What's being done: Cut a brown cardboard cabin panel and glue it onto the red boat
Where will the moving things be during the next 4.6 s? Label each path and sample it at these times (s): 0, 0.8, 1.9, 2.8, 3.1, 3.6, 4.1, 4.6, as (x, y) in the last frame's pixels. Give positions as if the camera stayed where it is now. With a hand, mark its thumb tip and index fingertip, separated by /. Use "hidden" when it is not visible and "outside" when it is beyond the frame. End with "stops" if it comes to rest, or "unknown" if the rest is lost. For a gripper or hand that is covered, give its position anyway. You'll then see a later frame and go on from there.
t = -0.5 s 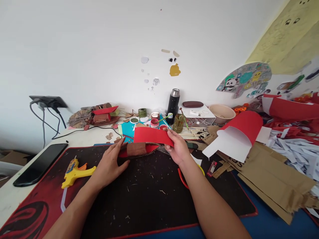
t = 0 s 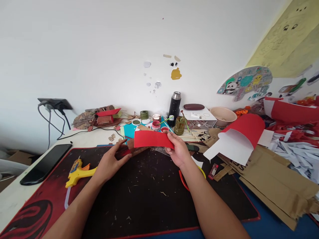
red paper strip: (153, 139) (142, 180) (148, 154) stops
brown and red cardboard boat: (137, 149) (132, 139) (139, 143) (137, 143) stops
left hand: (131, 153)/(127, 139) (126, 146)/(123, 138) (130, 153)/(131, 143) (129, 154)/(129, 143) stops
right hand: (167, 133)/(164, 133) (148, 161)/(147, 160) (158, 140)/(156, 142) stops

